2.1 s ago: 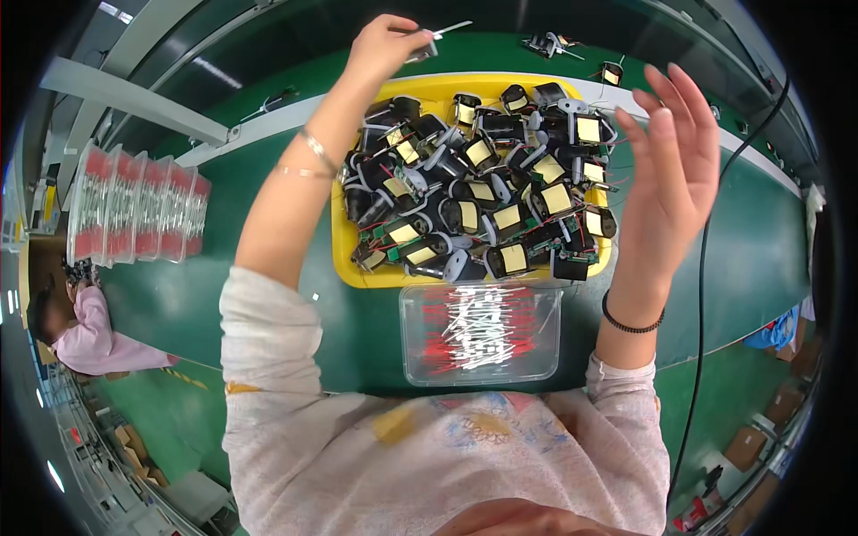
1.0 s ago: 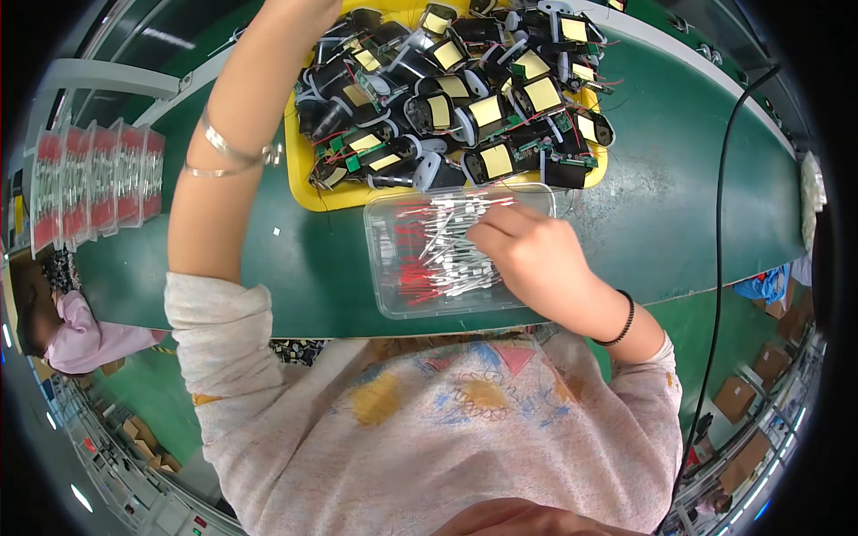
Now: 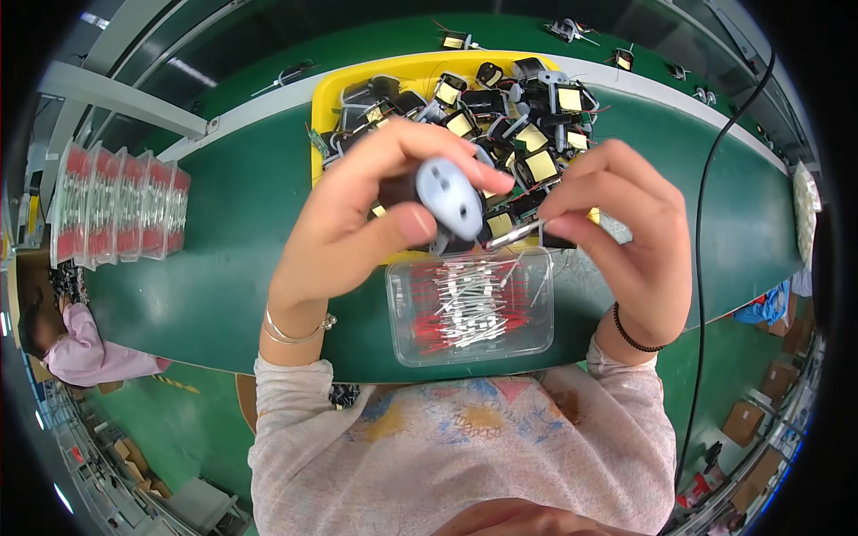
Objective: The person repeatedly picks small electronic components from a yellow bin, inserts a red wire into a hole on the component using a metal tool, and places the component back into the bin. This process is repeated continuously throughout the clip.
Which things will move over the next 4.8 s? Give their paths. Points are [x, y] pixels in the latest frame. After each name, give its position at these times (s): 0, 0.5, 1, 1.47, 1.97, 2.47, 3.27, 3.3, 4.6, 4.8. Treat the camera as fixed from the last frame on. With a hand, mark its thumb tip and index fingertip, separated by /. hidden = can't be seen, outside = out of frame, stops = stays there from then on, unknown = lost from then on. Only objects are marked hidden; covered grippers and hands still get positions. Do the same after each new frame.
black component with gray oval cap: [440, 196] [454, 249] [475, 190] [498, 203] [499, 198] [508, 199] [508, 213] [509, 210] [315, 182] [237, 152]
metal rod with red wires: [520, 233] [556, 201] [632, 242] [605, 276] [588, 300] [586, 306] [517, 235] [512, 232] [478, 64] [483, 67]
left hand: [457, 243]/[472, 180] [485, 321]/[484, 243] [484, 237]/[470, 168] [483, 236]/[473, 186] [477, 239]/[451, 180] [474, 227]/[460, 186] [482, 256]/[453, 190] [479, 254]/[449, 191] [400, 152]/[393, 144] [417, 153]/[396, 136]
right hand: [560, 228]/[559, 212] [548, 210]/[554, 163] [611, 247]/[647, 213] [557, 270]/[604, 244] [536, 285]/[598, 268] [526, 279]/[604, 277] [530, 246]/[537, 221] [533, 248]/[538, 222] [457, 107]/[456, 80] [462, 109]/[466, 64]

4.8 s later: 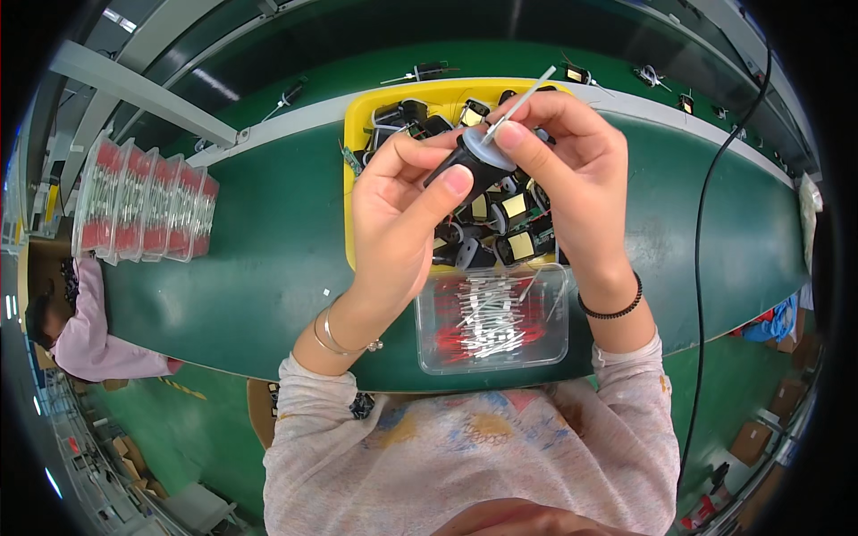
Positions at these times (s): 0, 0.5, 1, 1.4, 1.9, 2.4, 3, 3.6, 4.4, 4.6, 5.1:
black component with gray oval cap: [476, 158] [374, 57] [534, 54] stops
metal rod with red wires: [519, 103] [382, 51] [414, 46] [455, 41] [546, 43] stops
black component with gray oval cap: hidden hidden [438, 127] [433, 94] [467, 167] [467, 205] [491, 185] [497, 228] stops
metal rod with red wires: hidden hidden hidden hidden hidden [576, 273] [555, 227] [639, 285] [628, 282] [629, 280] [611, 294]
left hand: [460, 174]/[441, 158] [370, 49]/[356, 44] [436, 145]/[444, 120] [427, 77]/[426, 56] [447, 139]/[482, 120] [457, 238]/[468, 173] [495, 213]/[480, 143] [499, 250]/[497, 188] [502, 265]/[499, 198] stops

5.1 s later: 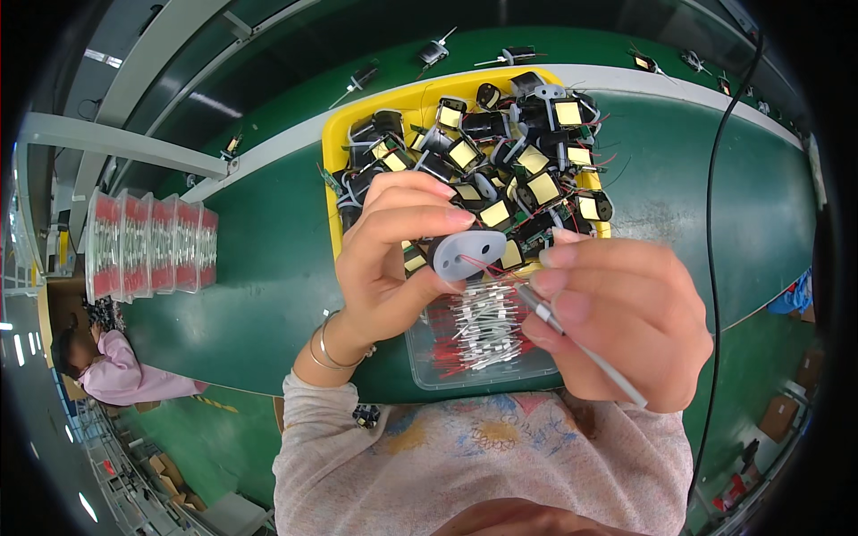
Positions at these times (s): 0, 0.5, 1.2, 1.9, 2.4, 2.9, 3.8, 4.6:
black component with gray oval cap: [464, 255] [464, 253] [464, 256] [457, 261] [435, 266] [422, 195] [410, 251] [450, 165]
metal rod with red wires: [572, 338] [558, 363] [554, 375] [491, 273] [468, 270] [468, 165] [458, 319] [435, 200]
left hand: [472, 294]/[454, 218] [476, 293]/[453, 218] [477, 297]/[454, 217] [477, 290]/[467, 217] [467, 294]/[445, 227] [425, 199]/[422, 161] [455, 260]/[436, 220] [439, 156]/[433, 145]
right hand: [516, 314]/[575, 297] [504, 321]/[561, 315] [505, 319]/[551, 314] [518, 275]/[517, 252] [510, 273]/[494, 244] [470, 185]/[472, 131] [478, 223]/[456, 186] [490, 184]/[479, 125]

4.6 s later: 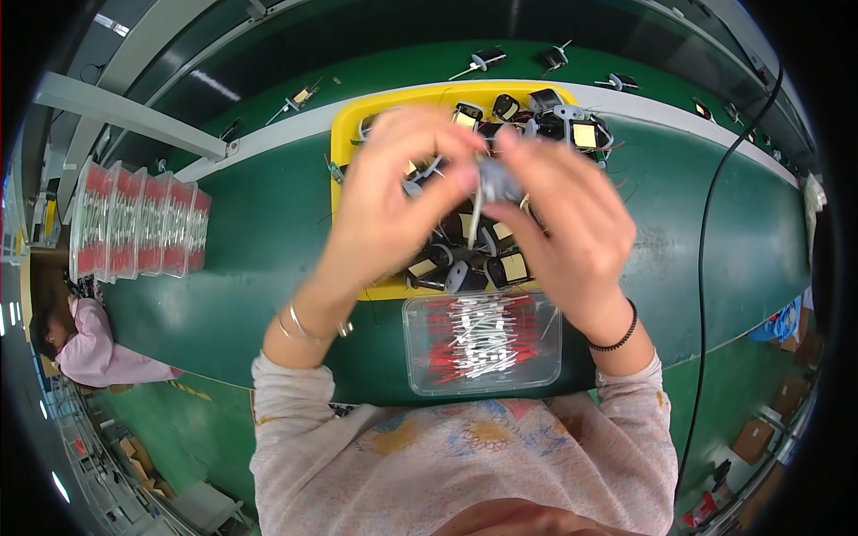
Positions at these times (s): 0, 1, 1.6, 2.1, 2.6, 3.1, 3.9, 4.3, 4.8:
black component with gray oval cap: [496, 181] hidden hidden [432, 84] stops
metal rod with red wires: [476, 214] hidden hidden [454, 94] stops
black component with gray oval cap: hidden hidden hidden [438, 217] [466, 292] [487, 306] [491, 273] [490, 284] [489, 286]
metal rod with red wires: hidden hidden hidden hidden [547, 249] [565, 253] [613, 361] [622, 357] [584, 375]
left hand: [465, 165]/[459, 153] [464, 101]/[467, 87] [396, 83]/[425, 57] [459, 243]/[441, 180] [468, 342]/[485, 268] [494, 364]/[510, 294] [508, 303]/[497, 237] [502, 302]/[507, 252] [502, 300]/[502, 254]
right hand: [514, 200]/[520, 142] [584, 289]/[588, 286] [497, 342]/[488, 332] [515, 354]/[507, 343] [577, 254]/[571, 239] [545, 265]/[548, 232] [576, 343]/[630, 334] [577, 339]/[630, 331] [548, 344]/[604, 361]

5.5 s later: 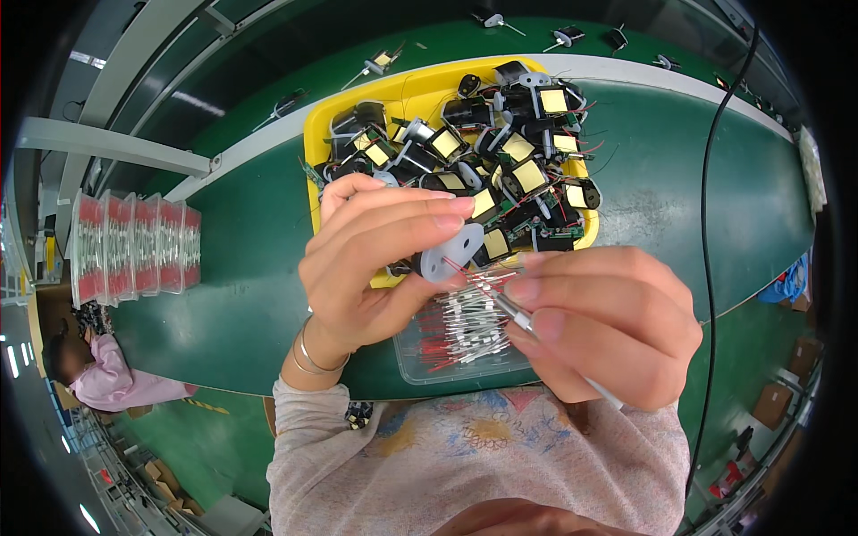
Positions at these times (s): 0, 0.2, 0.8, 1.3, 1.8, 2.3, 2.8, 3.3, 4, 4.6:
black component with gray oval cap: [446, 253] [444, 255] [447, 257] [449, 262] [436, 245] [434, 259] [405, 215] [427, 239] [420, 229] [435, 182]
metal rod with red wires: [547, 340] [541, 341] [563, 323] [520, 284] [506, 249] [487, 206] [466, 162] [488, 295] [436, 292] [444, 239]
left hand: [469, 267]/[452, 220] [469, 272]/[447, 222] [470, 283]/[447, 222] [467, 284]/[448, 225] [443, 261]/[419, 234] [453, 268]/[429, 244] [418, 214]/[409, 202] [433, 252]/[427, 220] [422, 227]/[412, 215] [425, 188]/[418, 182]
right hand: [502, 316]/[561, 316] [505, 308]/[560, 320] [517, 304]/[560, 298] [495, 271]/[503, 257] [513, 261]/[499, 231] [508, 269]/[494, 237] [462, 165]/[467, 156] [451, 240]/[435, 188] [471, 222]/[450, 182] [467, 200]/[454, 152]

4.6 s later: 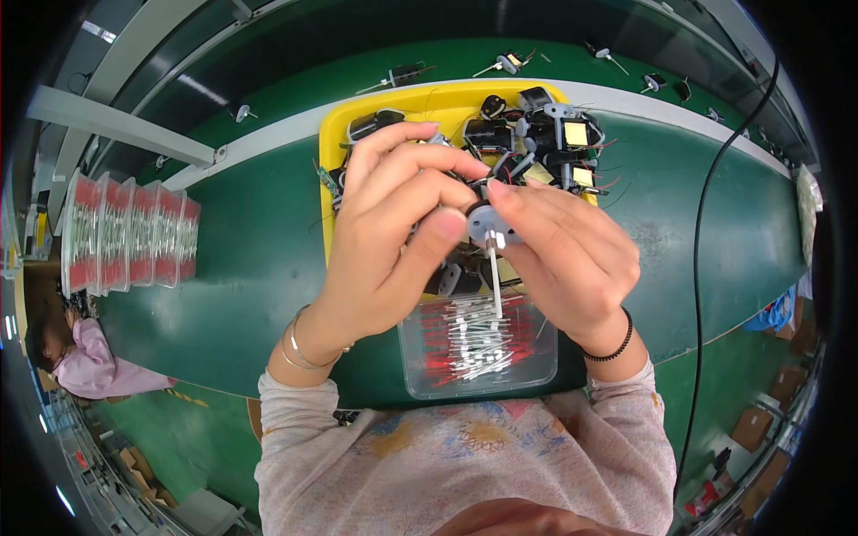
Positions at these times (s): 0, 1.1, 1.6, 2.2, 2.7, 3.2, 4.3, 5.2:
black component with gray oval cap: [492, 218] hidden [385, 93] stops
metal rod with red wires: [495, 275] hidden [416, 87] stops
black component with gray oval cap: hidden [433, 137] [436, 197] [459, 284] [485, 316] [483, 283] [472, 288] [469, 284]
metal rod with red wires: hidden hidden hidden [578, 237] [562, 240] [674, 262] [559, 372] [552, 376]
left hand: [465, 215]/[456, 207] [432, 140]/[422, 116] [470, 226]/[462, 160] [461, 363]/[470, 258] [488, 389]/[509, 302] [498, 325]/[496, 260] [491, 296]/[468, 262] [490, 292]/[468, 258]
right hand: [500, 229]/[501, 184] [534, 324]/[530, 309] [490, 325]/[488, 314] [587, 235]/[579, 197] [576, 237]/[572, 205] [626, 272]/[662, 242] [513, 353]/[561, 343] [510, 350]/[546, 345]

